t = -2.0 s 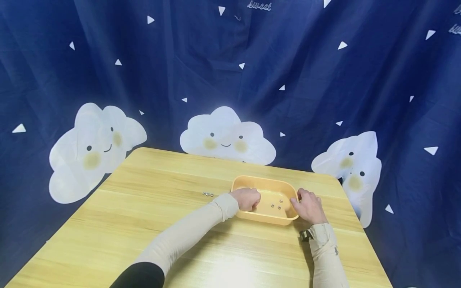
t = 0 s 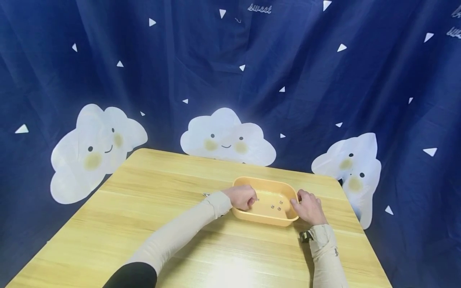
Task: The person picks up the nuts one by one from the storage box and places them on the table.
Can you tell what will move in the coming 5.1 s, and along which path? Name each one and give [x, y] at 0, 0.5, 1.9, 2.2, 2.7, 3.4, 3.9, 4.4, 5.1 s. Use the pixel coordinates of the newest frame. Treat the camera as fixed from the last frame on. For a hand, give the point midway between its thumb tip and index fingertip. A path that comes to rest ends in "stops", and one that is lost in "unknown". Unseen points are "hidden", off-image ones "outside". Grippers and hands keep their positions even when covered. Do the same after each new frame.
small silver nut: hidden hidden hidden hidden [212, 187] [201, 193] stops
left hand: [247, 207] [242, 204] [231, 192] [223, 191] [212, 191] [199, 195] stops

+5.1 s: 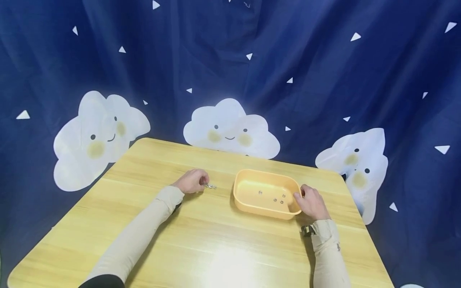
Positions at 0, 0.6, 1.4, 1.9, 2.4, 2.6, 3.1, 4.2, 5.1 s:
left hand: [203, 187] [203, 187] [202, 187] [203, 187] [227, 168] [242, 168] [257, 182] [272, 202] [277, 208]

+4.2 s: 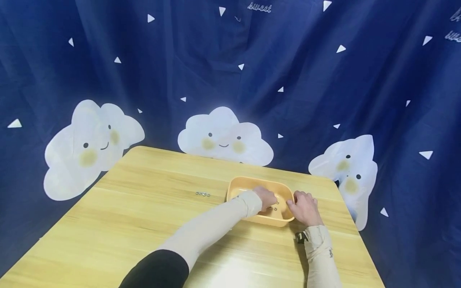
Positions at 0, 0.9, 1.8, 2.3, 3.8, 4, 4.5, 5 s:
left hand: [265, 208] [270, 214] [264, 211] [261, 205] [246, 200] [242, 198] [233, 195] [227, 191]

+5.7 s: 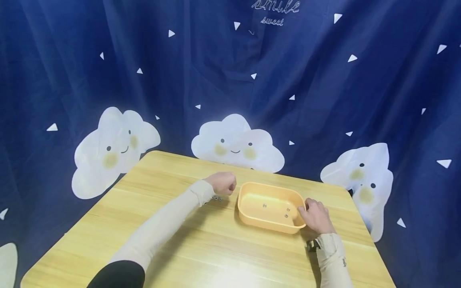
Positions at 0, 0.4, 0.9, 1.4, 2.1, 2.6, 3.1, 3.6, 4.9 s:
left hand: [227, 193] [218, 193] [212, 193] [205, 196] [204, 199] [203, 198] [205, 198] stops

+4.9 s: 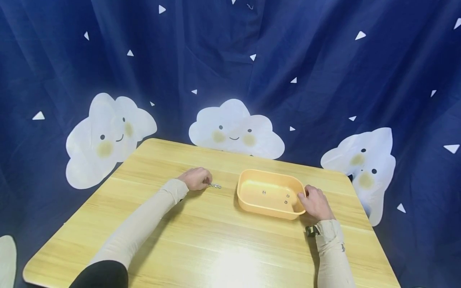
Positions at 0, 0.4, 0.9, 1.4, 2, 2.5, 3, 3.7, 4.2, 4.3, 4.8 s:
left hand: [207, 187] [207, 187] [205, 187] [202, 181] [221, 170] [250, 180] [263, 190] [265, 195] [260, 200] stops

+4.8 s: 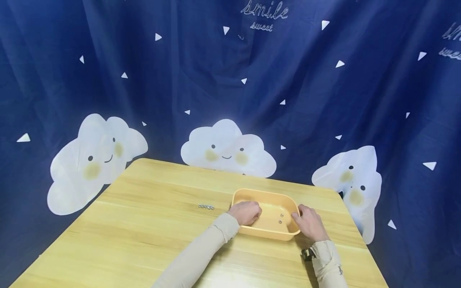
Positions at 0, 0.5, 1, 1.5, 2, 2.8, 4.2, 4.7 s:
small silver nut: hidden hidden hidden hidden hidden [252, 215] [228, 201] [212, 200]
left hand: [251, 218] [255, 219] [256, 222] [256, 222] [255, 222] [253, 220] [229, 205] [214, 205]

